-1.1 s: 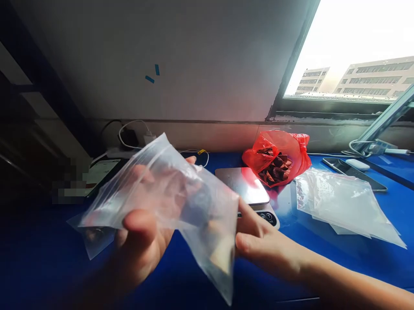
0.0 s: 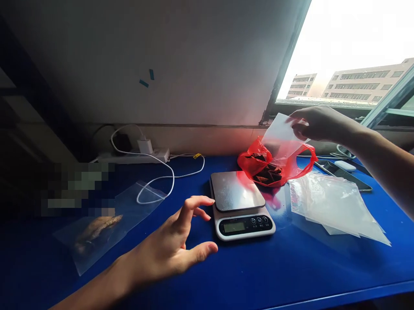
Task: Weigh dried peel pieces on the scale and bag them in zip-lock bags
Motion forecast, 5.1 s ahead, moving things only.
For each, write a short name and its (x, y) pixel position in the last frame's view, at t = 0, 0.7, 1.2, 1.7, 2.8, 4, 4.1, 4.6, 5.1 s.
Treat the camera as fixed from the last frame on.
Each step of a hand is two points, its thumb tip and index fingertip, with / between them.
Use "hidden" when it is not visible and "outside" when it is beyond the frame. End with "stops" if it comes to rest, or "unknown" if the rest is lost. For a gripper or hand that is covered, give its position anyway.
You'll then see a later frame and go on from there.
clear zip-lock bag: (283, 138) (283, 125) (296, 117) (228, 184) (234, 250) (245, 297) (244, 296) (225, 285) (224, 298)
left hand: (213, 246)/(210, 204) (208, 254)/(220, 219) (211, 249)/(222, 234) (201, 194)/(196, 201) (212, 217)/(207, 210) (217, 237)/(216, 249) (216, 237)/(216, 248) (208, 224)/(210, 232) (213, 233)/(215, 241)
right hand: (299, 124)/(288, 125) (302, 110)/(296, 110) (324, 91)/(321, 93) (257, 186)/(260, 172) (249, 196)/(246, 208) (230, 234)/(228, 243) (231, 234)/(229, 245) (229, 221)/(229, 231) (225, 234)/(229, 247)

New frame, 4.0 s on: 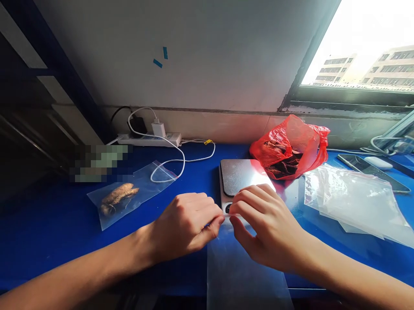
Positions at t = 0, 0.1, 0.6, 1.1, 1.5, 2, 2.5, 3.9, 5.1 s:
clear zip-lock bag: (245, 271) (244, 270) (226, 259) (224, 269) (226, 270) (234, 262) (238, 271) (239, 250) hidden
left hand: (222, 216)/(220, 227) (221, 216)/(220, 226) (213, 203)/(215, 211) (218, 213)/(220, 220) (217, 213)/(217, 220) (208, 204)/(209, 211) (223, 218)/(226, 224) (199, 199)/(196, 214) (179, 183)/(184, 179)
right hand: (234, 216)/(232, 223) (235, 215)/(233, 225) (235, 204)/(234, 213) (230, 215)/(233, 227) (235, 217)/(236, 228) (243, 212)/(243, 222) (231, 215)/(234, 228) (266, 195)/(266, 205) unknown

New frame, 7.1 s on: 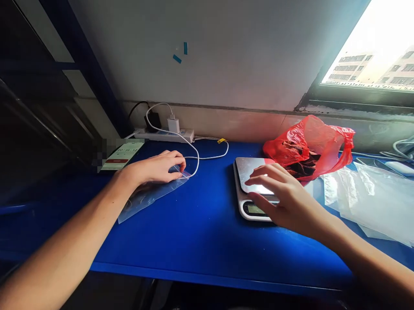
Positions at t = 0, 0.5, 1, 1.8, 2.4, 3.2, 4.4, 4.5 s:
clear zip-lock bag: (149, 194) (211, 253) (210, 253) (221, 247) (217, 236) (217, 240) (213, 229) (215, 218)
left hand: (183, 175)/(181, 174) (245, 218)/(236, 220) (230, 212)/(230, 219) (234, 206)/(242, 204) (231, 212)/(233, 219) (243, 229)/(238, 223) (223, 185)/(226, 189) (219, 177)/(222, 181)
right hand: (250, 194)/(247, 190) (238, 216)/(246, 234) (243, 223)/(252, 235) (243, 209)/(252, 224) (243, 231)/(251, 244) (243, 226)/(252, 240) (242, 218)/(253, 228) (245, 215)/(256, 223)

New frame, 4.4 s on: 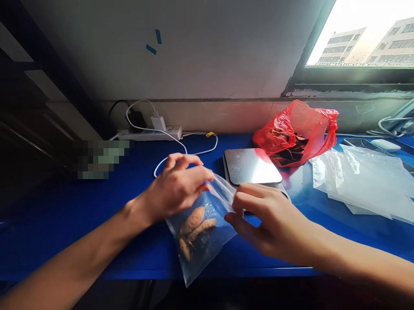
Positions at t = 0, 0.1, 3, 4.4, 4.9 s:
clear zip-lock bag: (201, 226) (201, 215) (296, 95) (245, 232) (251, 230)
left hand: (209, 180)/(213, 184) (204, 173)/(208, 177) (192, 162)/(205, 149) (217, 186)/(214, 191) (213, 189)/(208, 195)
right hand: (227, 212)/(240, 220) (230, 208)/(241, 216) (363, 94)/(315, 107) (252, 180)/(255, 190) (253, 175)/(251, 171)

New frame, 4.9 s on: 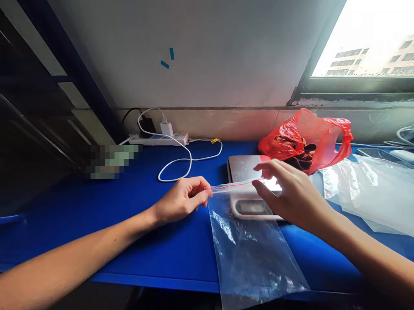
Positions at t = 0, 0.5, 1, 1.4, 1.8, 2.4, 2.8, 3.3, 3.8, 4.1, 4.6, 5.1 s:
clear zip-lock bag: (254, 241) (260, 270) (246, 248) (225, 205) (268, 201) (409, 186) stops
left hand: (214, 192)/(209, 199) (227, 212)/(222, 222) (207, 205)/(204, 219) (187, 175)/(190, 186) (200, 194)/(209, 195) (210, 181)/(214, 181) (200, 188)/(207, 182) (204, 198)/(214, 189) (203, 199)/(213, 189) (213, 207)/(219, 193) (219, 211)/(218, 198) (219, 211)/(218, 199)
right hand: (257, 180)/(254, 176) (234, 211)/(234, 221) (247, 203)/(249, 212) (282, 166)/(277, 168) unknown

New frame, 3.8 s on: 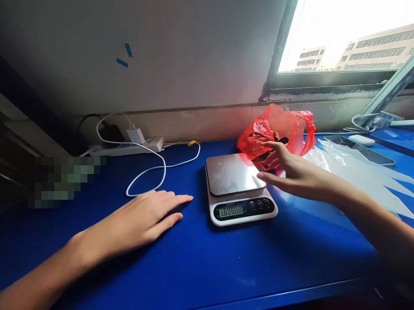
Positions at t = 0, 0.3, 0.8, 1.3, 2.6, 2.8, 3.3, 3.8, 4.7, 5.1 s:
digital kitchen scale: (238, 187) (232, 188) (228, 189) stops
tan dried peel pieces: hidden hidden hidden hidden hidden hidden (284, 130) (223, 172) stops
left hand: (179, 215)/(192, 199) (190, 222)/(198, 203) (197, 226)/(198, 209) (197, 225)/(198, 211) (181, 216)/(194, 201) stops
right hand: (256, 179)/(256, 153) (252, 191)/(247, 164) (256, 204)/(240, 170) (258, 207)/(234, 169) (265, 147)/(258, 147) (268, 147)/(263, 145) (294, 135)/(293, 122) (245, 184)/(222, 186) (273, 154)/(268, 153) (274, 155)/(269, 155)

